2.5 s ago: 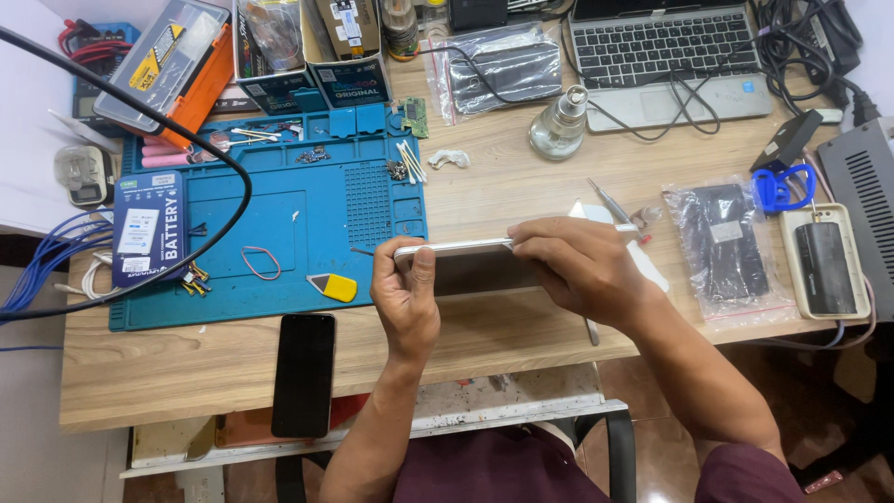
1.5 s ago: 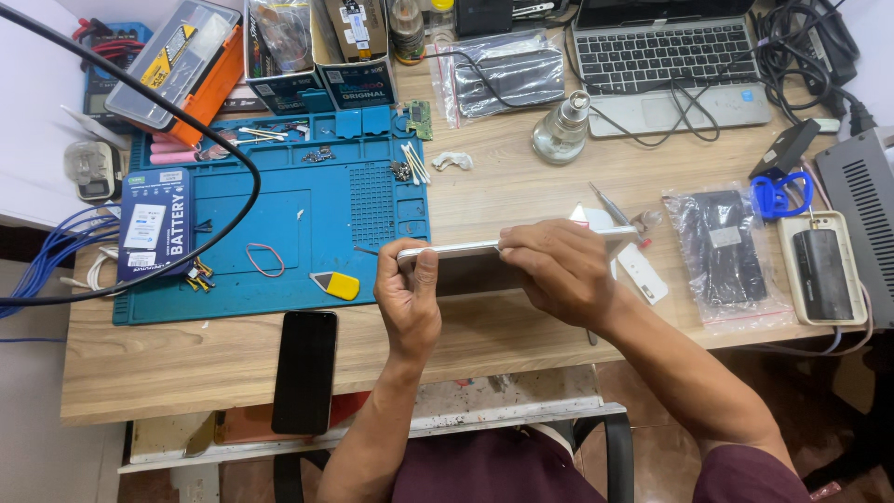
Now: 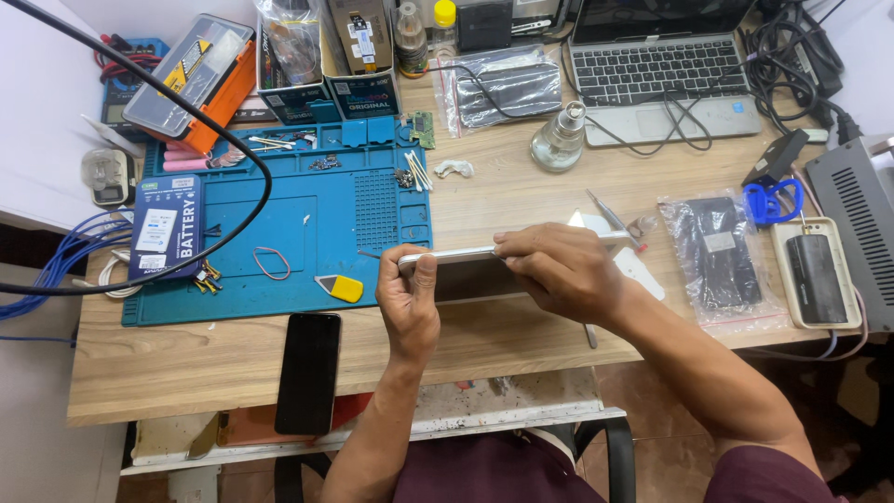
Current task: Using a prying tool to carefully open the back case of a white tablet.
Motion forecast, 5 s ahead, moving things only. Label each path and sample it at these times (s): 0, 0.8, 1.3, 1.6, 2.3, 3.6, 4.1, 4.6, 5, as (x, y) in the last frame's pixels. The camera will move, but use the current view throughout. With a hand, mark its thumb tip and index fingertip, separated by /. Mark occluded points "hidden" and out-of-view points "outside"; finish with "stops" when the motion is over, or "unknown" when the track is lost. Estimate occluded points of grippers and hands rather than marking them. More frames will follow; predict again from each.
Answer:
right hand: (503, 256)/(508, 265) (502, 254)/(506, 261) (503, 258)/(505, 257) (503, 260)/(505, 261) (486, 290)/(494, 296) (448, 266)/(457, 276) (456, 269)/(459, 270) (480, 245)/(483, 246) (472, 273)/(473, 279)

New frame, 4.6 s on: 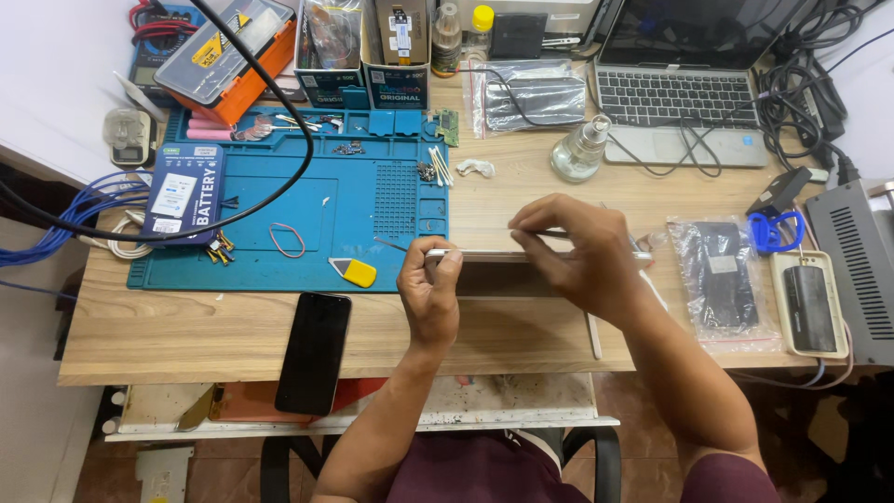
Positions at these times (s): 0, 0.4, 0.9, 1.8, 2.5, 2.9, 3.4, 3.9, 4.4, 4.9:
right hand: (515, 233)/(520, 234) (501, 262)/(504, 266) (497, 257)/(502, 259) (509, 252)/(514, 248) (611, 216)/(590, 218) (503, 246)/(508, 250) (510, 244)/(515, 247) (633, 250)/(629, 248) (628, 244)/(631, 256) (632, 258)/(632, 254)

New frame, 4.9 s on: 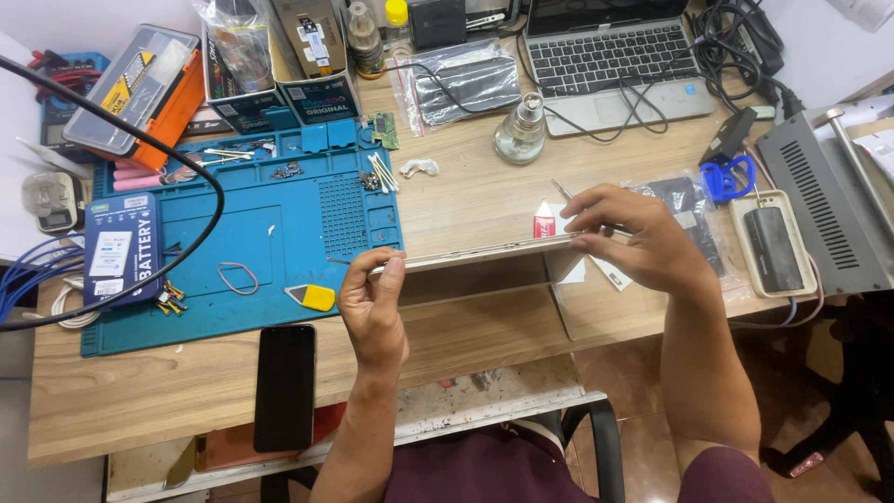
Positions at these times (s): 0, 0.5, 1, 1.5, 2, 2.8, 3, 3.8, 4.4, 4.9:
white tablet: (485, 267) (490, 265) (486, 268) (485, 270) (483, 270) (483, 287) (478, 294) (465, 265) (410, 251) (386, 246)
thin silver trim strip: hidden hidden hidden hidden hidden hidden (479, 315) (466, 338) (448, 321) (436, 315)
black prying tool: (615, 235) (614, 238) (625, 237) hidden hidden hidden hidden (599, 314) (544, 292) (512, 280)
left hand: (398, 259)/(397, 260) (394, 260)/(394, 257) (390, 257)/(393, 259) (387, 259)/(392, 260) (388, 257)/(393, 258) (331, 293)/(391, 294) (326, 297)/(369, 313) (353, 287)/(389, 254) (353, 344)/(346, 265) (352, 351)/(323, 272)
right hand: (572, 243)/(571, 237) (569, 251)/(568, 235) (582, 232)/(575, 234) (585, 221)/(577, 236) (586, 229)/(578, 237) (566, 275)/(563, 265) (567, 300)/(568, 286) (570, 319)/(550, 307) (553, 267)/(538, 242) (499, 292)/(498, 287)

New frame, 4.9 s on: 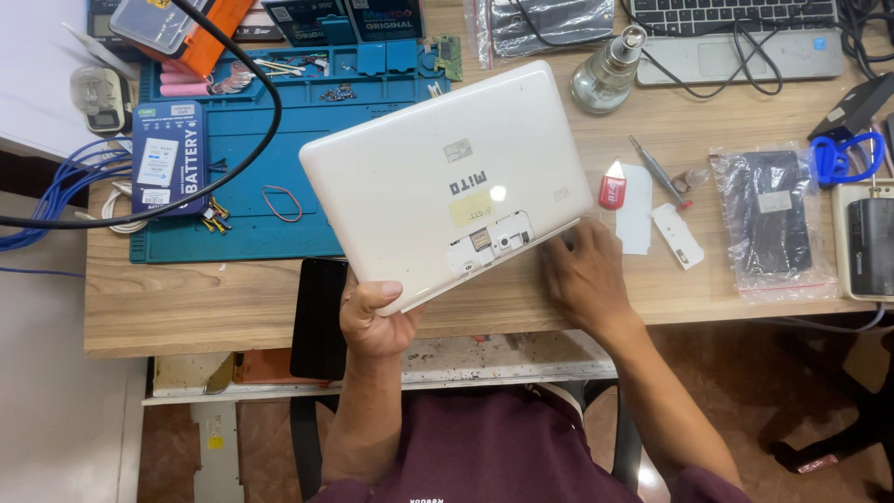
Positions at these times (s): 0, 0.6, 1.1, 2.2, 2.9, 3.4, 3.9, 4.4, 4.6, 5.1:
white tablet: (447, 184) (482, 196) (494, 195) (501, 197) (494, 205) (511, 228) (522, 227) (496, 245) (497, 248) (501, 258)
thin silver trim strip: (492, 267) (505, 275) (514, 278) (518, 292) (622, 224) (633, 234) (636, 196) (612, 199) (600, 184) (520, 215)
left hand: (399, 292)/(376, 204) (411, 285)/(405, 207) (418, 280)/(414, 205) (426, 279)/(424, 210) (401, 259)/(413, 211) (394, 240)/(435, 212) (424, 263)/(365, 231) (433, 237)/(413, 235) (423, 250)/(405, 251) (431, 252)/(413, 257)
right hand: (551, 250)/(551, 245) (527, 269)/(523, 274) (534, 277)/(527, 279) (527, 285)/(511, 294) (611, 235)/(594, 238) (589, 231)/(604, 242) (594, 231)/(602, 233) (565, 239)/(567, 236) (550, 241)/(561, 200) (501, 239)/(495, 241)

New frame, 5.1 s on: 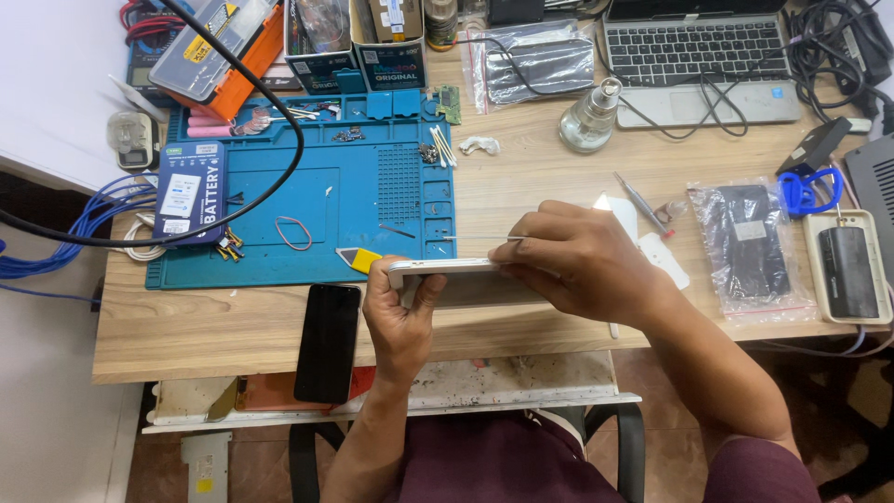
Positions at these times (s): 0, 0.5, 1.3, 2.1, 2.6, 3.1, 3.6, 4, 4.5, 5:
white tablet: (503, 279) (503, 279) (514, 293) (507, 295) (499, 299) (499, 300) (497, 299) (490, 295) (490, 285) (509, 258)
thin silver trim strip: (520, 239) (523, 239) (593, 149) (550, 199) (539, 197) (528, 192) (529, 191) (536, 188) stops
left hand: (438, 276)/(421, 281) (439, 275)/(421, 281) (433, 309)/(410, 299) (427, 302)/(406, 300) (420, 303)/(399, 302) (419, 303)/(400, 304) (415, 302)/(398, 303) (410, 299)/(391, 300) (411, 295)/(393, 297) (425, 304)/(404, 268)
right hand: (503, 261)/(498, 263) (503, 258)/(495, 265) (604, 184)/(573, 170) (551, 196)/(531, 186) (552, 195)/(537, 190) (539, 188)/(527, 186) (539, 188)/(525, 182) (598, 177)/(578, 168) (578, 274)/(572, 257) (596, 262)/(595, 259)

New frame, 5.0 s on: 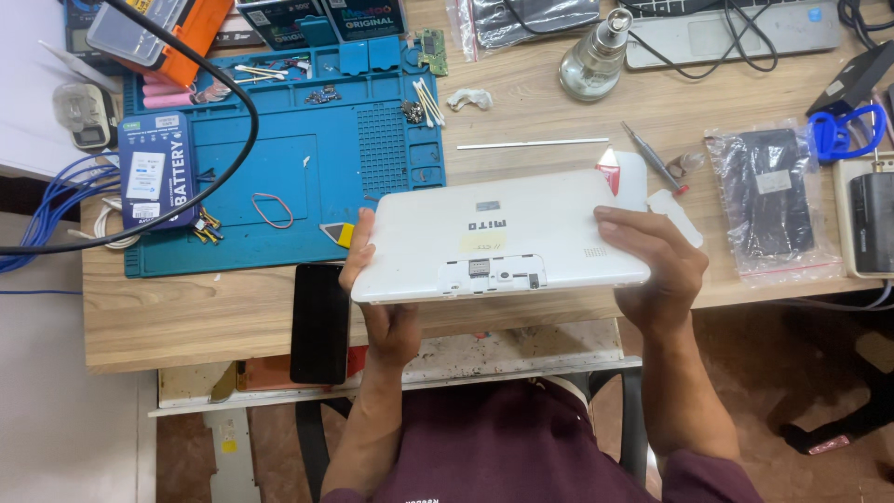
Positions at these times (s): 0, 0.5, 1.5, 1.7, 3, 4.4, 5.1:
white tablet: (500, 238) (489, 250) (479, 267) (479, 266) (471, 263) (475, 248) (458, 252)
black prying tool: (567, 237) (567, 237) (567, 237) (567, 237) (567, 237) (571, 245) (580, 270)
left hand: (408, 296)/(383, 255) (404, 297)/(379, 263) (399, 289)/(378, 275) (399, 286)/(381, 276) (492, 273)/(479, 270) (477, 262)/(447, 249) (490, 258)/(487, 247)
right hand: (599, 235)/(598, 233) (583, 242)/(589, 233) (573, 251)/(577, 231) (570, 253)/(574, 233) (557, 252)/(559, 238) (568, 253)/(585, 234) (564, 259)/(560, 261)

